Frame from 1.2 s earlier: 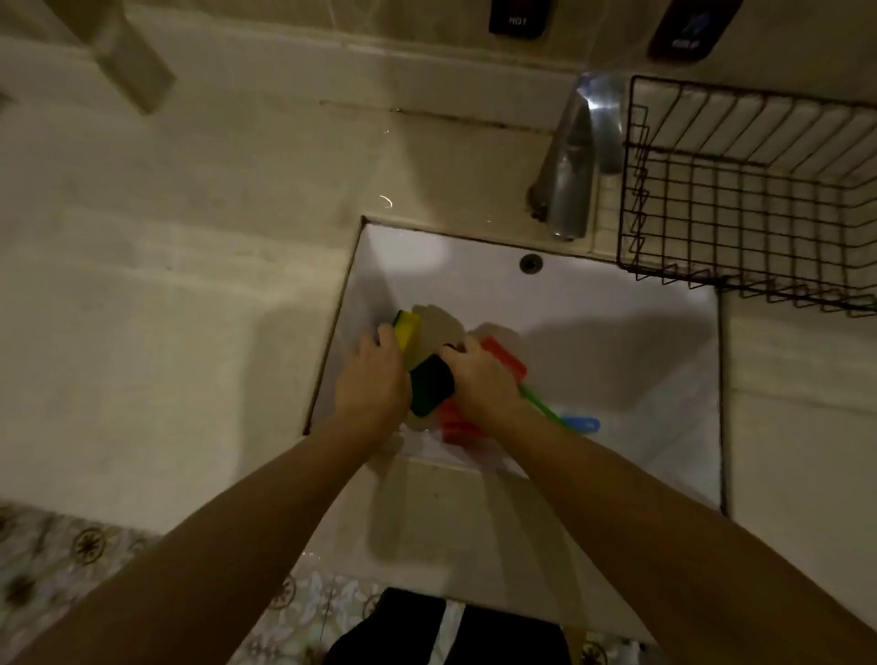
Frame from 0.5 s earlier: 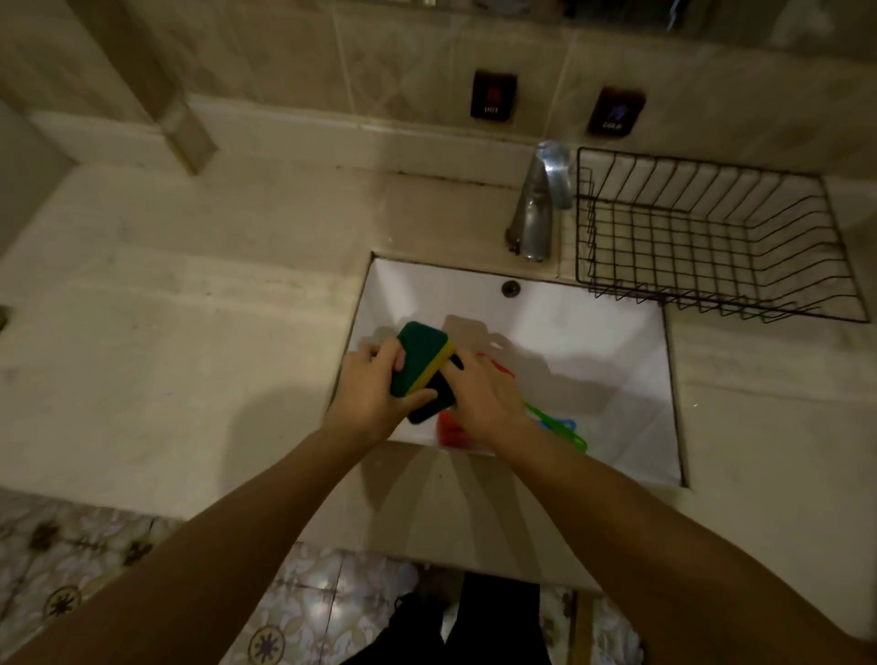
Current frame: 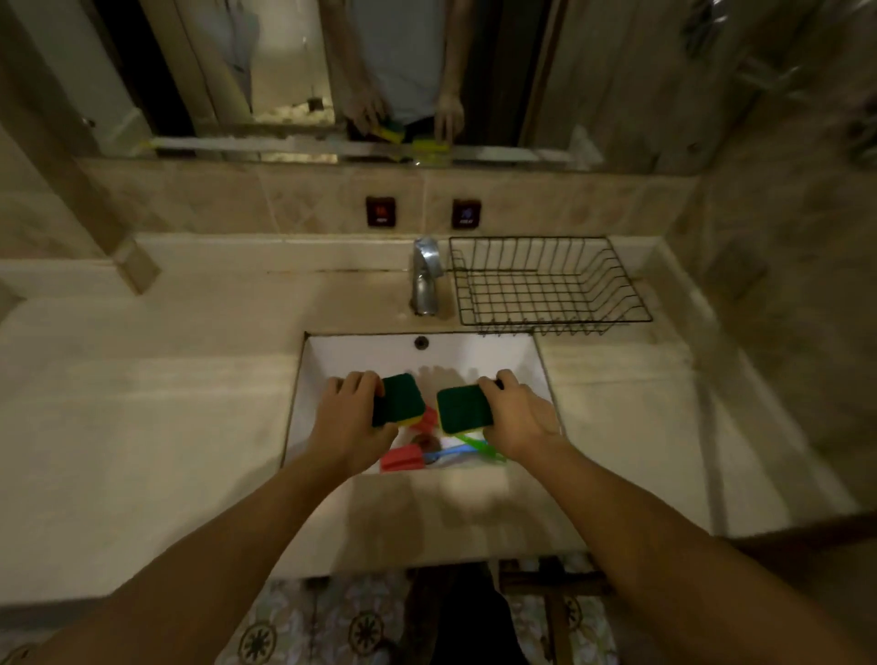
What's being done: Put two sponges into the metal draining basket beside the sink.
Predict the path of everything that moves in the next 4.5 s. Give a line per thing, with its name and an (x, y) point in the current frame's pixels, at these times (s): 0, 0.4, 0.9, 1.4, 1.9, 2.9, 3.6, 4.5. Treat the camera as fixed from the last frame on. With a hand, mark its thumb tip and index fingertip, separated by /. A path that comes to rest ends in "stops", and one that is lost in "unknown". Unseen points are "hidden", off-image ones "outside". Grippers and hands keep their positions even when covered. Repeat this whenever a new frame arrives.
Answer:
green and yellow sponge: (397, 400) (451, 387) (489, 335) (490, 307) (501, 311) (475, 276) (493, 286) (493, 286)
green and yellow sponge: (465, 409) (527, 396) (549, 321) (520, 271) (487, 271) (506, 263) (492, 264) (493, 266)
left hand: (393, 427)/(382, 396) (445, 415)/(443, 381) (488, 346)/(487, 320) (494, 301)/(488, 285) (503, 304)/(499, 288) (490, 282)/(476, 255) (468, 295)/(463, 265) (492, 296)/(490, 306)
right hand: (492, 427)/(485, 387) (551, 416)/(551, 382) (562, 338)/(560, 302) (531, 282)/(522, 260) (488, 275)/(490, 276) (519, 278)/(511, 252) (505, 279)/(496, 256) (515, 254)/(512, 260)

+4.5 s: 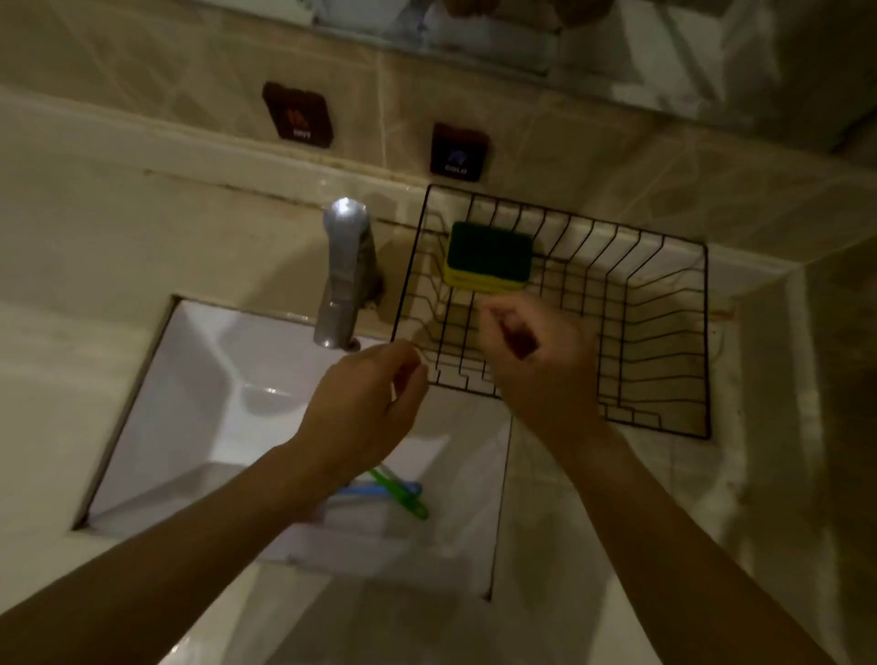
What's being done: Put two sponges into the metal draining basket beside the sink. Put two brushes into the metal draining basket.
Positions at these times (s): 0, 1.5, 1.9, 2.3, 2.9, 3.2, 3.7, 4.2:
red sponge brush with green handle: (380, 477) (401, 473) (412, 501) (488, 442) (518, 329) (519, 321) stops
red sponge brush with blue handle: (343, 491) (357, 480) (361, 496) (404, 479) (463, 392) (460, 387) (479, 374) (513, 343)
left hand: (426, 370)/(419, 382) (368, 506)/(381, 502) (373, 525)/(387, 524) (420, 505)/(427, 509) (478, 406)/(489, 409) (478, 401)/(487, 404) (497, 390)/(515, 382) (485, 394)/(496, 387)
right hand: (488, 309)/(481, 314) (421, 516)/(421, 506) (433, 545)/(429, 534) (513, 484)/(510, 459) (568, 346)/(554, 329) (555, 333)/(552, 318) (481, 372)/(474, 363) (520, 350)/(504, 348)

